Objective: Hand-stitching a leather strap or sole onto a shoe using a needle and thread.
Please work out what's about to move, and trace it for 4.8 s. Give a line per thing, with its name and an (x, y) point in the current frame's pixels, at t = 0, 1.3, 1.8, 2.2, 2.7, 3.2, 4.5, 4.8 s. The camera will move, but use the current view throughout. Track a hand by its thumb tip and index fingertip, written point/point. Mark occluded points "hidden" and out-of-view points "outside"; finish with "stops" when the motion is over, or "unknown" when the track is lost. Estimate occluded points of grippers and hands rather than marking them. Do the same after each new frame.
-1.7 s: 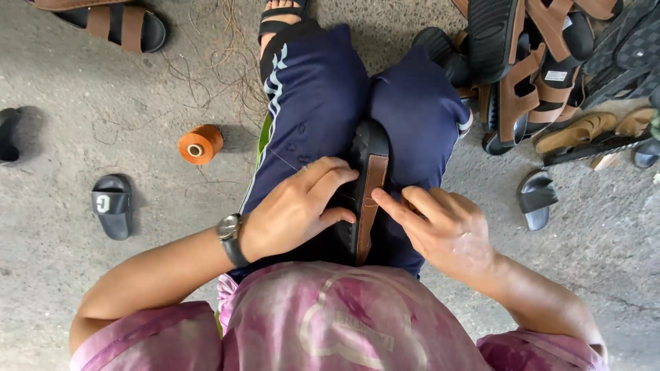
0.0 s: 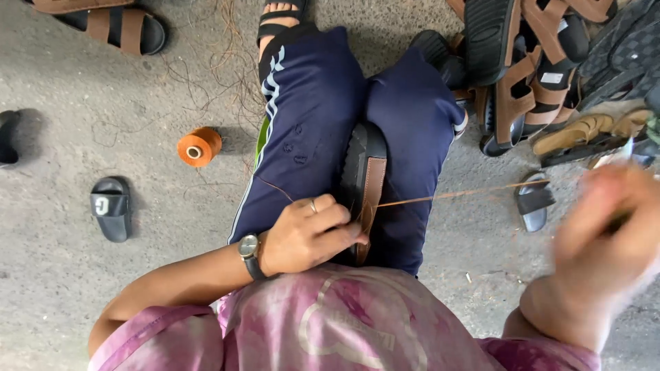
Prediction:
brown sandal with black sole: (365, 193) (368, 191) (370, 183) (364, 188) (367, 191) (361, 193) (365, 168) (370, 166)
length of orange thread: (412, 201) (350, 189) (351, 179) (350, 192) (297, 192) (360, 200) (289, 133) (373, 166)
left hand: (365, 235)/(357, 222) (361, 210)/(359, 165) (361, 203)/(350, 168) (343, 203)/(341, 183) (370, 225)/(368, 219) (358, 223)/(324, 183) (363, 183)/(360, 145) (349, 183)/(336, 187)
right hand: (574, 196)/(607, 187) (409, 196)/(378, 182) (378, 197)/(376, 187) (382, 204)/(371, 186) (412, 213)/(398, 202) (378, 231)/(385, 178) (393, 183)/(374, 164) (386, 186)/(390, 171)

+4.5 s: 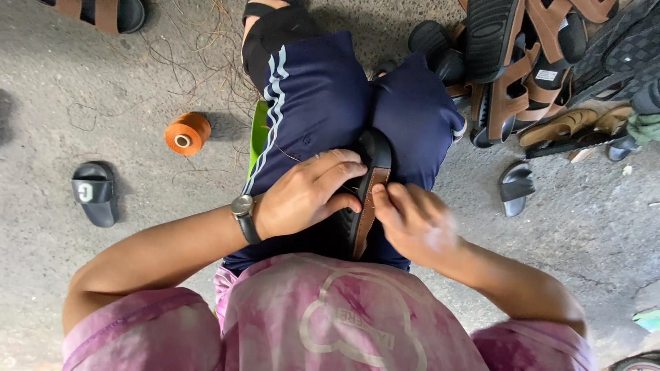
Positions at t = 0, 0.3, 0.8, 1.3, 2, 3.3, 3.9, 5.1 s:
wooden-handled stitching awl: hidden hidden hidden hidden (415, 217) hidden hidden (424, 207)
length of orange thread: (294, 159) (378, 199) (397, 204) (407, 200) (380, 205) (305, 154) (387, 197) (367, 157)
left hand: (365, 209)/(364, 173) (354, 215)/(341, 217) (374, 215)/(388, 196) (378, 231)/(366, 224) (363, 215)/(336, 203) (375, 206)/(372, 165) (370, 202)/(373, 191) (393, 52)/(377, 107)
right hand: (393, 207)/(377, 189) (386, 209)/(391, 193) (423, 220)/(434, 200) (560, 196)/(552, 185) (426, 223)/(434, 171) (392, 197)/(383, 185) (441, 204)/(405, 188) (402, 200)/(390, 194)

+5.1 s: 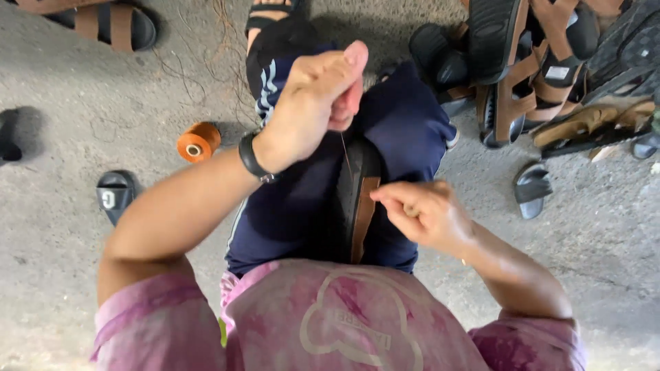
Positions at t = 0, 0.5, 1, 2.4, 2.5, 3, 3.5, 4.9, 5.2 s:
wooden-handled stitching awl: (410, 210) hidden hidden hidden hidden (395, 219) (407, 231) hidden hidden
length of orange thread: (348, 163) (291, 163) (305, 153) (345, 192) (262, 198) (379, 232) (383, 208) (350, 185) (340, 186)
left hand: (358, 62)/(350, 115) (354, 210)/(355, 169) (362, 207)/(359, 169) (345, 203)/(339, 184) (353, 199)/(349, 187) (360, 218)/(356, 226) (358, 199)/(348, 214) (357, 207)/(359, 164) (354, 209)/(347, 170)
right hand: (389, 204)/(376, 198) (404, 190)/(374, 184) (393, 192)/(369, 180) (379, 198)/(363, 184) (396, 193)/(397, 179) (429, 208)/(418, 197) (399, 213)/(389, 206) (414, 184)/(379, 176) (386, 187)/(377, 179)

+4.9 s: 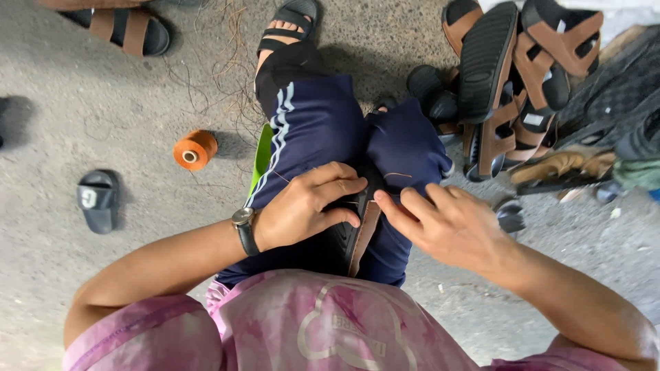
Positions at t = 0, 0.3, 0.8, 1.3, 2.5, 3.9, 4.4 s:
brown sandal with black sole: (360, 216) (355, 214) (357, 215) (368, 221) (359, 219) (349, 234) (349, 232)
wooden-handled stitching awl: hidden hidden hidden (398, 218) (414, 235) hidden hidden
length of orange thread: (356, 201) (346, 201) (355, 204) (389, 228) (372, 211) (362, 213) (364, 216)
left hand: (360, 223)/(366, 182) (357, 224)/(354, 187) (354, 219)/(347, 202) (369, 226)/(377, 223) (366, 171)/(381, 195) (351, 234)/(361, 191) (352, 234)/(361, 191)
right hand: (413, 206)/(382, 195) (386, 207)/(378, 199) (386, 211)/(376, 195) (414, 228)/(402, 218) (390, 229)/(370, 226) (404, 230)/(376, 212) (409, 229)/(378, 210)

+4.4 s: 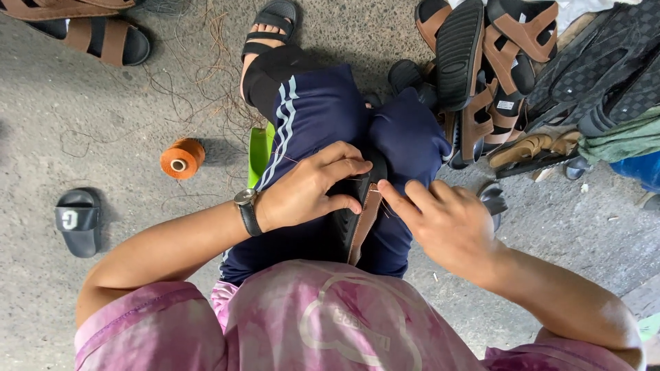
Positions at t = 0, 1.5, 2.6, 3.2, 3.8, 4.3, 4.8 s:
brown sandal with black sole: (361, 208) (358, 205) (368, 208) (371, 222) (398, 242) (408, 244) (381, 222)
wooden-handled stitching awl: hidden hidden hidden (424, 230) (438, 245) (450, 257) (397, 233)
length of orange thread: (373, 192) (382, 217) (398, 198) (394, 214) (422, 232) (402, 212) (383, 193)
left hand: (364, 210)/(369, 168) (362, 216)/(366, 172) (377, 211)/(377, 184) (386, 222)/(385, 211) (399, 240)/(399, 242) (370, 220)/(365, 172) (351, 171)/(368, 191)
right hand: (417, 200)/(385, 186) (411, 198)/(387, 186) (467, 213)/(433, 193) (399, 224)/(395, 224) (439, 250)/(442, 234) (413, 266)/(446, 225) (382, 229)/(393, 212)

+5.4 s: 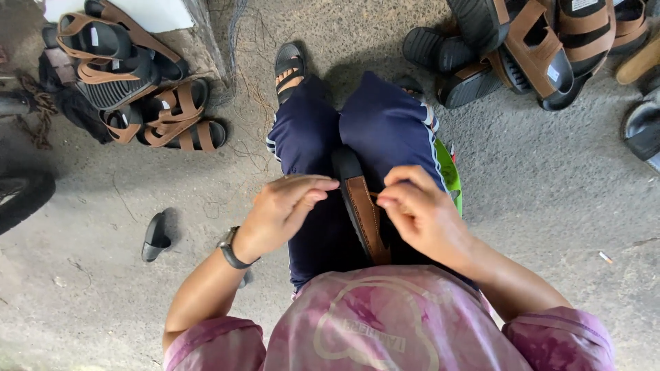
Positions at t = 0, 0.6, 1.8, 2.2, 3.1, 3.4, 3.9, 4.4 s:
brown sandal with black sole: (360, 206) (360, 206) (360, 206) (348, 212) (315, 222) (316, 221) (328, 224) (348, 232)
wooden-handled stitching awl: (389, 219) (395, 223) hidden (495, 177) (437, 181) (404, 184) (404, 211) hidden
length of orange thread: (373, 194) (339, 193) (383, 206) (328, 200) (298, 198) (294, 190) (321, 202) (354, 199)
red thread snips: hidden hidden hidden (506, 143) (325, 194) (380, 167) (381, 199) (373, 209)
left hand: (322, 192)/(335, 187) (347, 197)/(315, 194) (364, 201)/(342, 171) (317, 186)/(318, 183) (290, 200)/(291, 201) (285, 192)/(262, 172) (331, 220)/(320, 215) (366, 210)/(347, 199)
right hand: (382, 201)/(378, 197) (390, 202)/(372, 201) (442, 164)/(449, 156) (500, 147)/(504, 138) (322, 192)/(323, 181) (364, 174)/(364, 151) (368, 205)/(366, 179) (370, 209)/(365, 195)

